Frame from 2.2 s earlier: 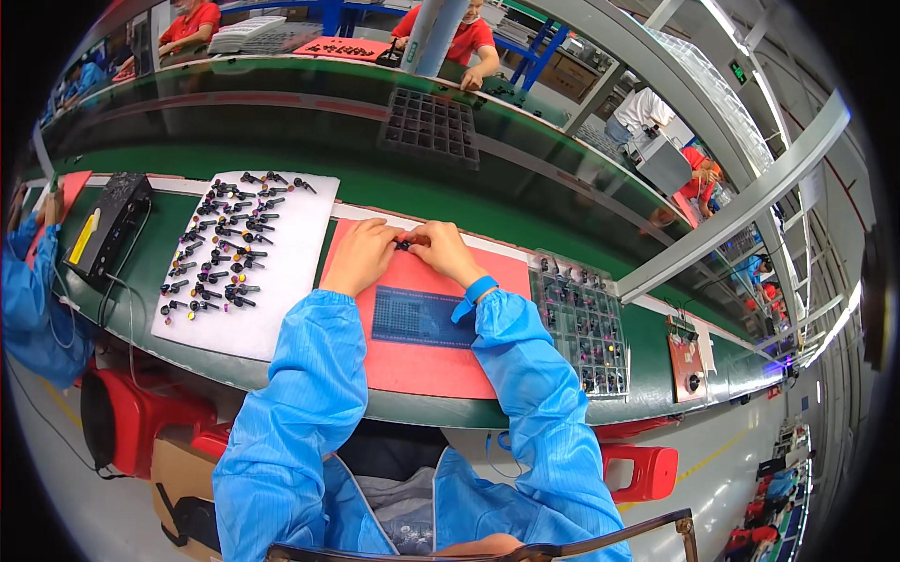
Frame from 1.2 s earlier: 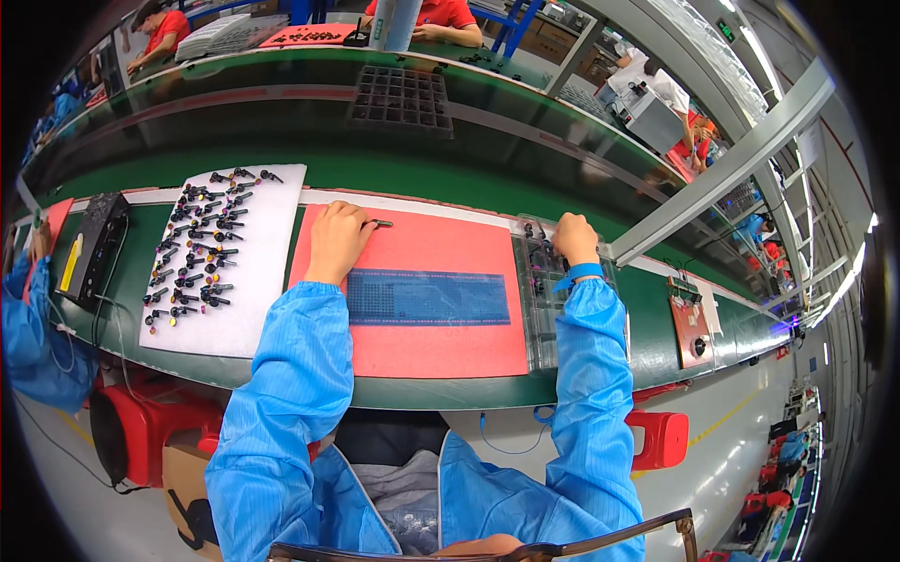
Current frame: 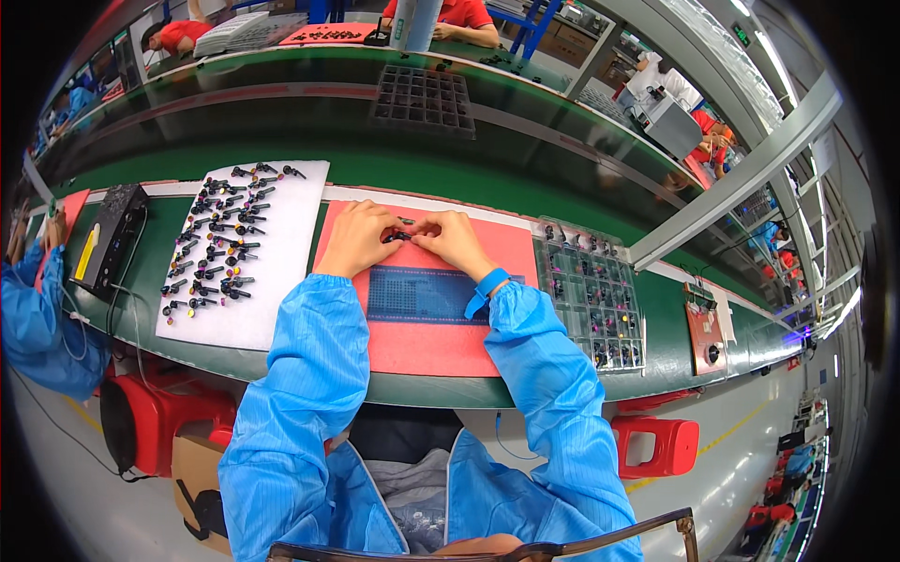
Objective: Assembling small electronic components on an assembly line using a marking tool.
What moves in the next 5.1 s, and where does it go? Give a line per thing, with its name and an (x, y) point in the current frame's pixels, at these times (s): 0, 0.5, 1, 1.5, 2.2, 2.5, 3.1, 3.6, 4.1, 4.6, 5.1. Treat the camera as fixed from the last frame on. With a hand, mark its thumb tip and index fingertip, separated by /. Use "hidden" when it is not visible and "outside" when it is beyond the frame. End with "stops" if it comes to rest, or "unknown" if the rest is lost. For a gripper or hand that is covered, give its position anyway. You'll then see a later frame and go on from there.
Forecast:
black earbud with open stem: (398, 235) (400, 225) (387, 191) (402, 207) (406, 209) (405, 209) (411, 209) hidden hidden hidden hidden
black earbud with pink tip: hidden hidden hidden hidden hidden (548, 226) (501, 211) (419, 226) (411, 220) (404, 214) (399, 221)
left hand: (398, 243)/(397, 228) (392, 233)/(389, 219) (386, 198)/(387, 183) (390, 209)/(395, 203) (384, 213)/(402, 205) (381, 215)/(401, 205) (400, 207)/(412, 189) (407, 225)/(411, 213) (410, 225)/(421, 210) (397, 208)/(408, 200) (401, 224)/(404, 216)
right hand: (417, 239)/(414, 231) (415, 232)/(414, 223) (406, 192)/(405, 187) (418, 208)/(413, 205) (533, 205)/(528, 197) (548, 233)/(552, 227) (503, 203)/(503, 197) (408, 235)/(408, 203) (409, 231)/(413, 215) (418, 218)/(414, 206) (421, 222)/(416, 215)

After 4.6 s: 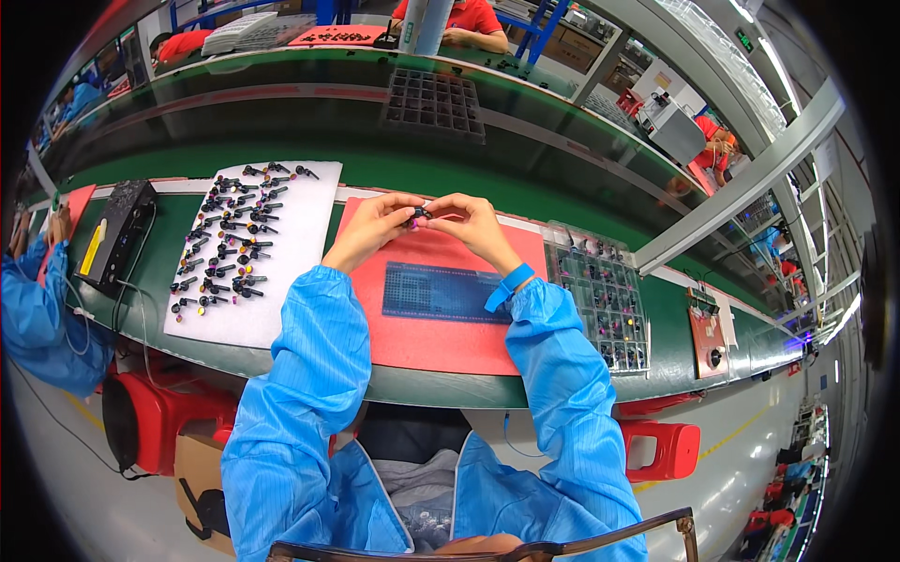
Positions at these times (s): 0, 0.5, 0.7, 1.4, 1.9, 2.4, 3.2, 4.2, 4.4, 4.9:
black earbud with open stem: hidden hidden hidden hidden (561, 261) (432, 210) (409, 224) (415, 239) (417, 238) hidden
left hand: (412, 210)/(422, 203) (415, 227)/(418, 219) (411, 229)/(414, 226) (408, 230)/(408, 227) (410, 222)/(410, 219) (432, 216)/(439, 199) (406, 228)/(408, 218) (408, 237)/(403, 233) (411, 235)/(404, 233) (426, 223)/(427, 218)
right hand: (432, 220)/(428, 209) (434, 225)/(429, 218) (429, 230)/(426, 223) (559, 232)/(549, 224) (570, 261)/(563, 258) (448, 212)/(446, 199) (426, 224)/(424, 226) (558, 255)/(558, 255) (567, 294)/(566, 286) (519, 235)/(522, 228)

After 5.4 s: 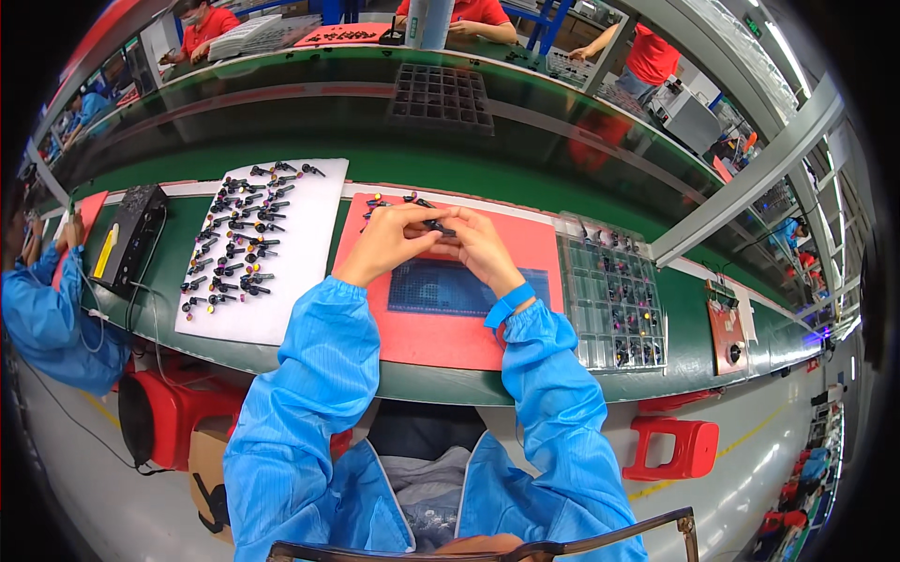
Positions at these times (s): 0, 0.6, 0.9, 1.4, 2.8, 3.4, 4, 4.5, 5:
black earbud with purple tip: (439, 226) (414, 229) (425, 226) (418, 243) (412, 248) stops
black earbud with exposed green circuit board: hidden hidden hidden hidden hidden hidden (406, 237) (392, 238) (378, 250)
left hand: (434, 237)/(445, 210) (411, 238)/(417, 225) (420, 230)/(423, 216) (409, 245)/(415, 234) (387, 202)/(392, 179) (410, 232)/(419, 215) (398, 231)/(401, 226) (377, 243)/(380, 232) (370, 254)/(372, 246)
right hand: (443, 216)/(433, 214) (432, 228)/(427, 223) (441, 223)/(431, 217) (431, 239)/(428, 236) (590, 229)/(593, 226) (412, 249)/(411, 239) (416, 235)/(411, 227) (418, 236)/(409, 223) (434, 241)/(432, 226)

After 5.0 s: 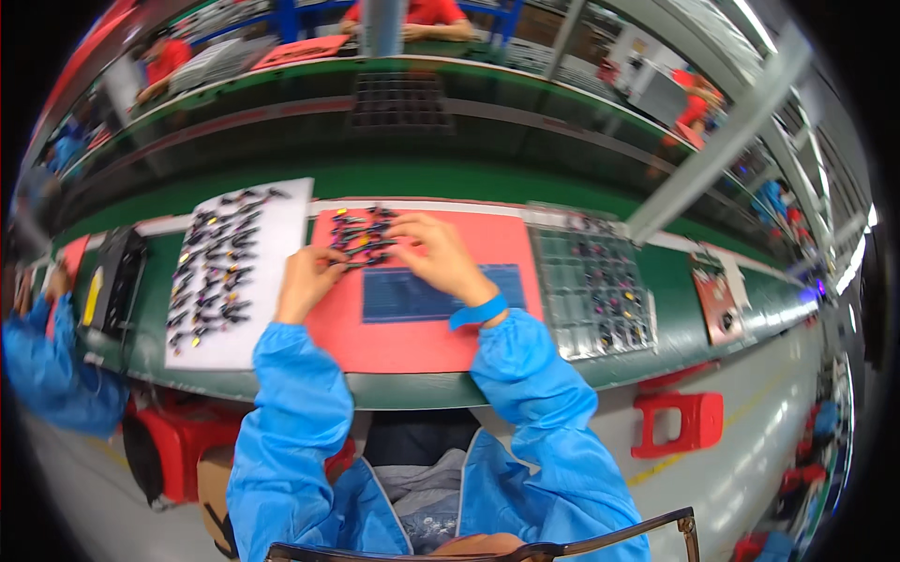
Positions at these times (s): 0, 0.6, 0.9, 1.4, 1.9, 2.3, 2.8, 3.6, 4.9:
black earbud with exposed green circuit board: (349, 264) (355, 251) (385, 255) (385, 249) (373, 239) (383, 253) (384, 254) (391, 277) (383, 272)
metal tweezers: (652, 316) (652, 316) (657, 305) (609, 248) (460, 235) (468, 250) (455, 299) (451, 303) (451, 290)
left hand: (342, 268)/(343, 260) (344, 258)/(346, 250) (383, 256)/(382, 249) (380, 258)/(380, 250) (373, 248)/(371, 234) (384, 259)/(384, 245) (385, 261)/(386, 246) (409, 291)/(424, 275) (408, 280)/(412, 260)
right hand: (399, 249)/(395, 234) (652, 306)/(659, 312) (656, 300)/(663, 303) (642, 215)/(615, 199) (475, 226)/(437, 237) (469, 268)/(456, 255) (438, 318)/(432, 297) (441, 317)/(432, 300) (444, 300)/(437, 283)

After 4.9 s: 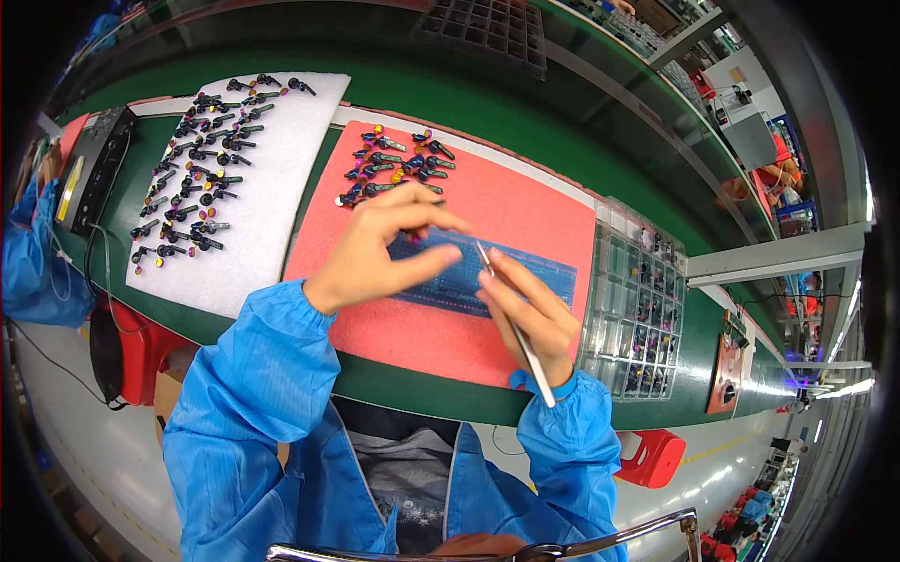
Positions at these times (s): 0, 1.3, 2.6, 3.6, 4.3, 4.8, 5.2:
black earbud with exposed green circuit board: (415, 236) (426, 260) (425, 269) (424, 265) (420, 206) (435, 226) (435, 242)
metal tweezers: (516, 326) (490, 354) (485, 345) (490, 354) (529, 284) stops
left hand: (447, 258)/(460, 232) (460, 306)/(462, 279) (458, 307)/(456, 283) (455, 302)/(456, 279) (420, 220)/(446, 184) (427, 235)/(449, 215) (436, 251)/(456, 235)
right hand: (483, 294)/(484, 274) (466, 323)/(464, 306) (466, 316)/(465, 300) (460, 325)/(460, 305) (484, 280)/(474, 265) (473, 289)/(468, 279) (471, 292)/(467, 283)

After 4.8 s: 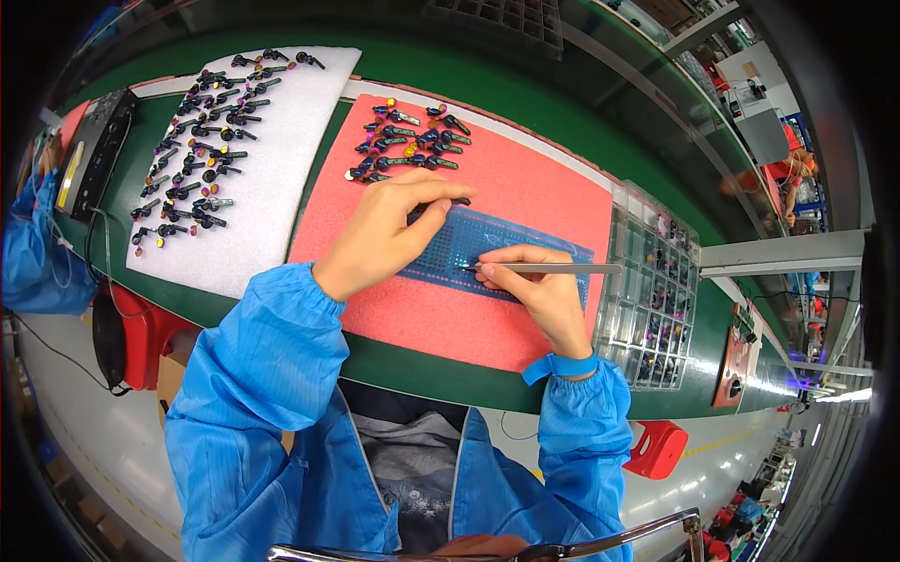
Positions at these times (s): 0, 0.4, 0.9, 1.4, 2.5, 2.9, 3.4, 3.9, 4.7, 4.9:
black earbud with exposed green circuit board: (450, 202) (450, 219) (455, 215) (471, 232) (471, 233) (469, 233) (459, 205) (461, 215) (477, 226) (478, 228)
metal tweezers: (543, 268) (541, 269) (549, 264) (573, 282) (572, 283) (564, 287) (549, 272) (544, 272) (565, 272) (570, 281)
left hand: (441, 212)/(465, 192) (451, 229)/(472, 213) (451, 227)/(471, 205) (463, 244)/(478, 223) (463, 249)/(477, 226) (463, 247)/(477, 226) (456, 227)/(469, 193) (457, 233)/(469, 209) (466, 250)/(473, 224) (465, 255)/(470, 230)
right hand: (488, 269)/(483, 258) (486, 272)/(481, 263) (501, 264)/(495, 255) (530, 263)/(531, 254) (522, 263)/(524, 255) (516, 265)/(518, 257) (492, 267)/(488, 261) (486, 268)/(484, 264) (524, 256)/(518, 249) (527, 262)/(524, 255)

